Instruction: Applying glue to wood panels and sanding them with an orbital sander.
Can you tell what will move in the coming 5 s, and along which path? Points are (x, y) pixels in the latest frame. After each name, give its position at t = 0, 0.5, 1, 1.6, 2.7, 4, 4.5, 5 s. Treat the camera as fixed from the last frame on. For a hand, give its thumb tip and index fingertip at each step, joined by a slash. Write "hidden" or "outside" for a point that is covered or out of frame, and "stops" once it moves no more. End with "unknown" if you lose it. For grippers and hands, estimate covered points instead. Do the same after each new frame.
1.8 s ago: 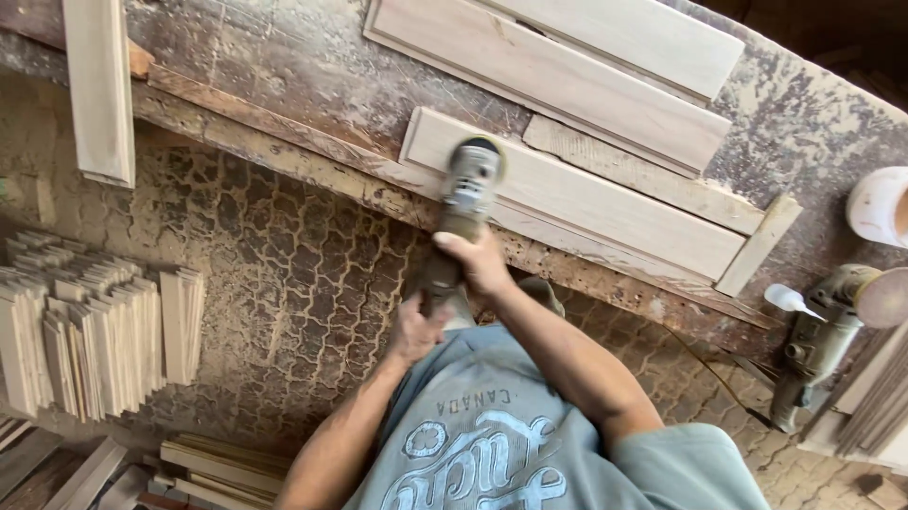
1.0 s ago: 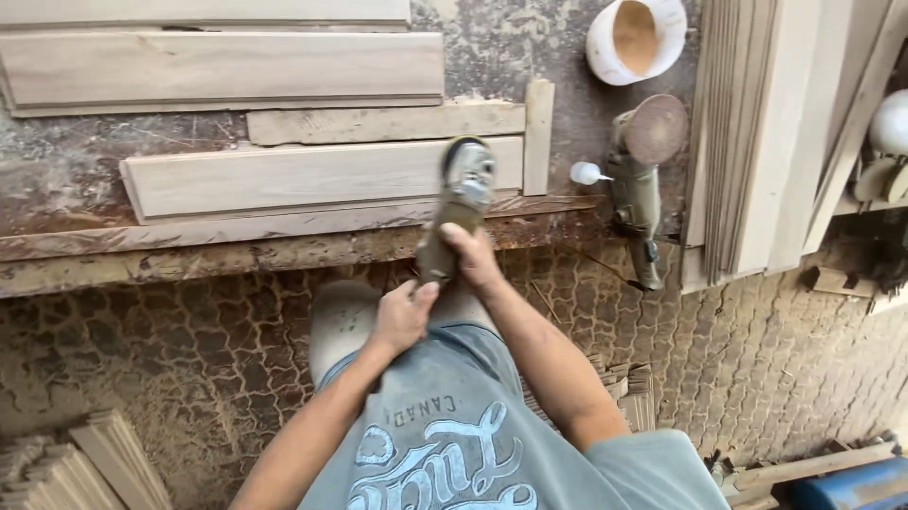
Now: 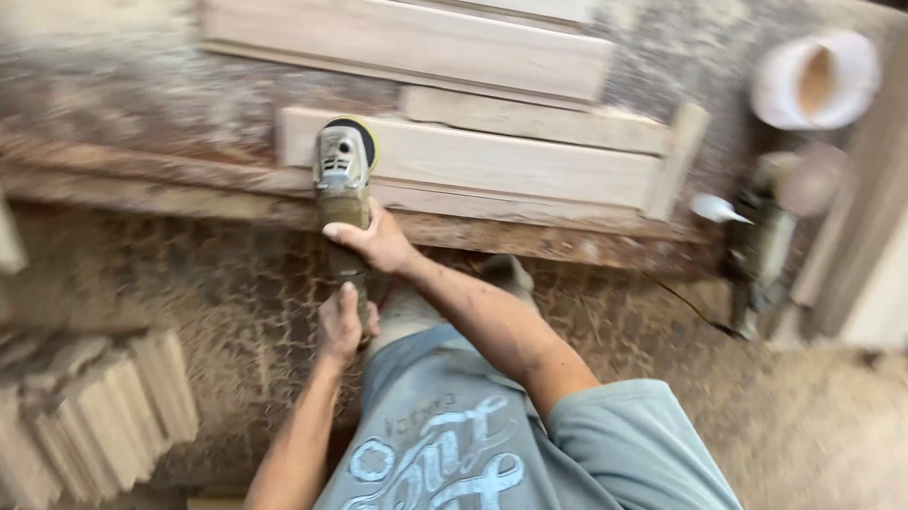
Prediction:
olive green sander with yellow-rimmed disc: (345, 210) (616, 229) (374, 208) (532, 236) (431, 215) hidden hidden (525, 257)
pale grooved wood panel: (465, 160) (465, 160) (465, 160) (465, 160) (465, 160) (463, 162) (335, 172) outside
left hand: (349, 281)/(379, 322) (572, 290)/(544, 305) (366, 289)/(376, 316) (505, 307)/(489, 326) (424, 293)/(432, 339) (426, 155)/(411, 117) (300, 197)/(297, 193) outside
right hand: (322, 231)/(340, 212) (597, 239)/(591, 229) (340, 239)/(355, 212) (505, 255)/(507, 237) (413, 244)/(414, 224) unknown

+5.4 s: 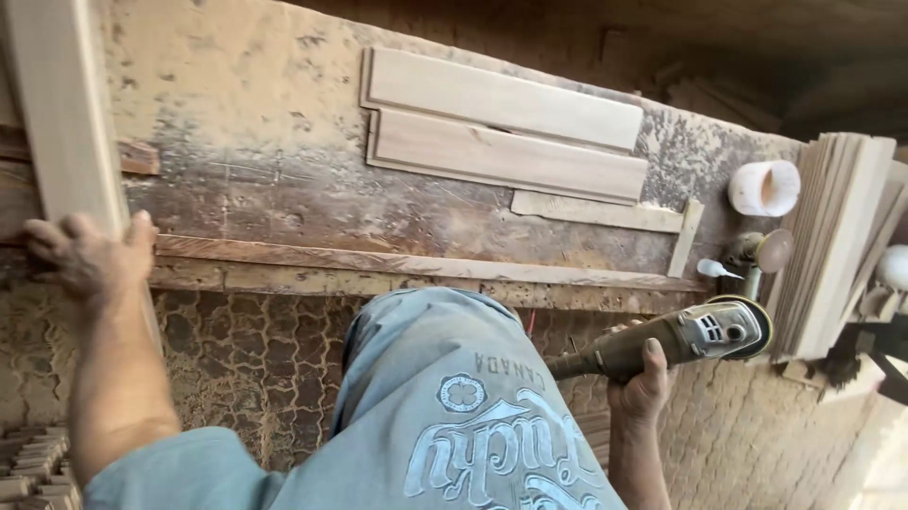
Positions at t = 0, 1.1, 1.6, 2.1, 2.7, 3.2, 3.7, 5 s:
olive green sander with yellow-rimmed disc: (664, 341) (697, 409) (757, 385) (729, 366) (507, 316) (571, 282) (552, 269) (567, 301)
pale grooved wood panel: (74, 142) hidden hidden (245, 312) stops
pinkish grooved wood panel: (506, 159) (472, 218) (548, 237) stops
left hand: (141, 214)/(64, 222) (452, 243)/(456, 215) (534, 254)/(536, 245) (487, 261)/(455, 241) (512, 391)/(500, 375) (559, 343)/(526, 340) (532, 333)/(523, 348) (543, 375)/(515, 364)
right hand: (650, 344)/(652, 320) (665, 410)/(674, 395) (708, 388)/(713, 372) (686, 371)/(688, 350) (486, 335)/(482, 310) (553, 295)/(543, 284) (527, 292)/(518, 280) (544, 332)/(541, 312)

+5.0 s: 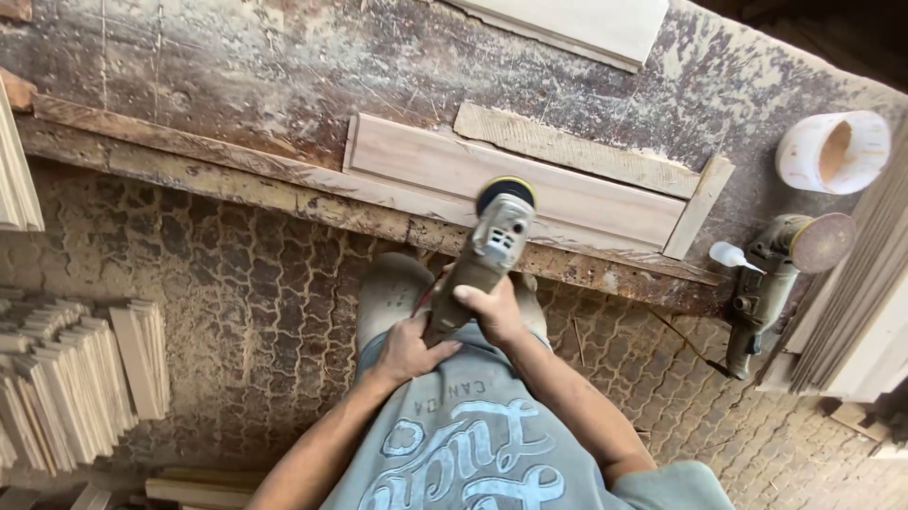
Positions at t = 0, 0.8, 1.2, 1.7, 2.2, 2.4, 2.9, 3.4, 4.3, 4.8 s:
olive green sander with yellow-rimmed disc: (482, 258) (354, 321) (317, 273) (253, 128) (236, 88) (239, 116) stops
left hand: (459, 348)/(435, 329) (331, 357)/(396, 288) (321, 310)/(319, 259) (278, 162)/(245, 136) (280, 144)/(231, 131) (391, 194)/(358, 201) (471, 243)/(449, 240) (417, 169)/(407, 182) (399, 105)/(382, 126) (387, 105)/(380, 124)
right hand: (447, 292)/(457, 268) (346, 392)/(374, 320) (458, 330)/(473, 316) (521, 362)/(527, 361) (592, 393)/(583, 392) (750, 363)/(738, 364) (809, 142)/(801, 143) (745, 142)/(749, 147) (464, 188)/(473, 130) (416, 189)/(412, 132)

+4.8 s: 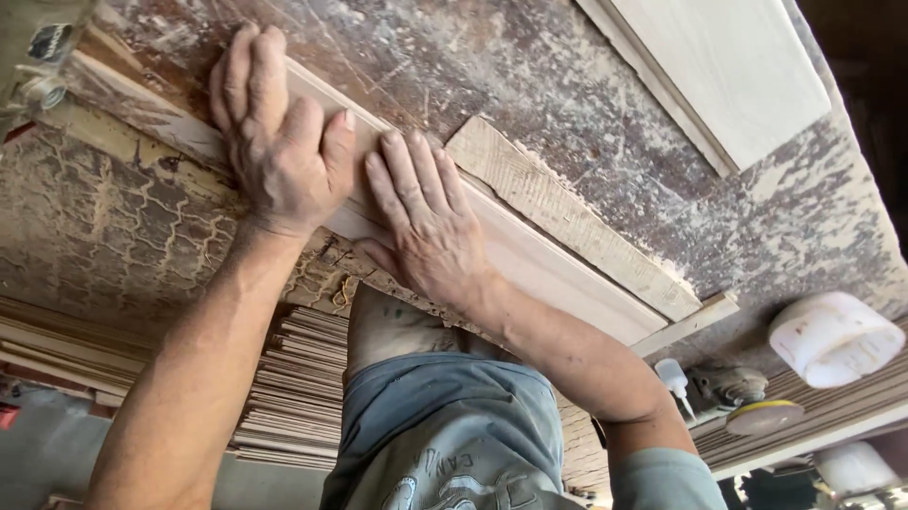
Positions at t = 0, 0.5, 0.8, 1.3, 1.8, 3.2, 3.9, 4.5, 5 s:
small white glue bottle with nozzle: (672, 378) (672, 378) (672, 378) (612, 417) hidden (392, 197) (392, 207) (385, 176) (371, 167)
left hand: (346, 105)/(328, 115) (298, 110)/(308, 85) (416, 165)/(398, 183) outside/(684, 485) outside (418, 223)/(382, 223) (414, 229)/(382, 230) (399, 194)/(383, 199) (386, 170)/(363, 194)
right hand: (355, 243)/(377, 158) (580, 389)/(594, 373) (647, 372)/(689, 387) (623, 463)/(645, 463) outside (620, 275)/(677, 248) (624, 278)/(679, 248) stops

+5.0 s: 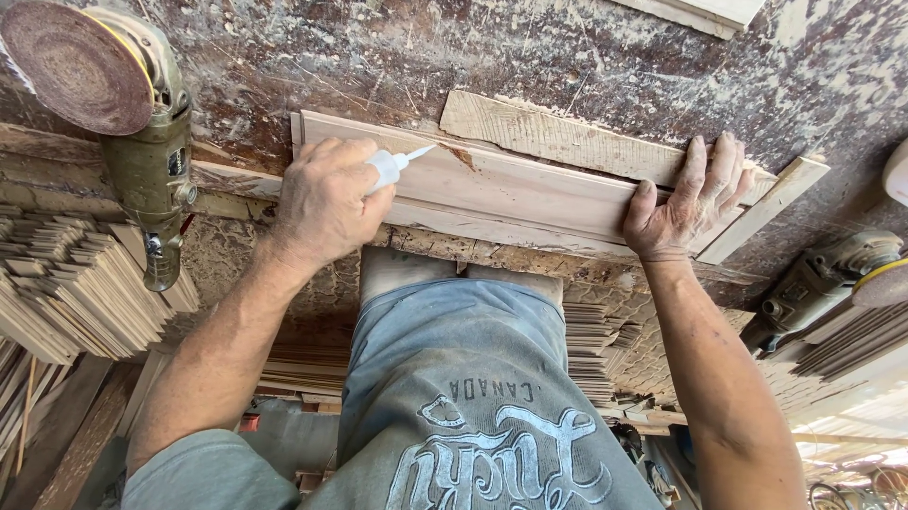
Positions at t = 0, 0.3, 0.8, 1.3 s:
small white glue bottle with nozzle: (387, 167) (375, 168) (377, 167) (417, 193)
left hand: (382, 169)/(371, 193) (377, 173)/(369, 185) (378, 178)/(372, 184) (419, 206)/(404, 217)

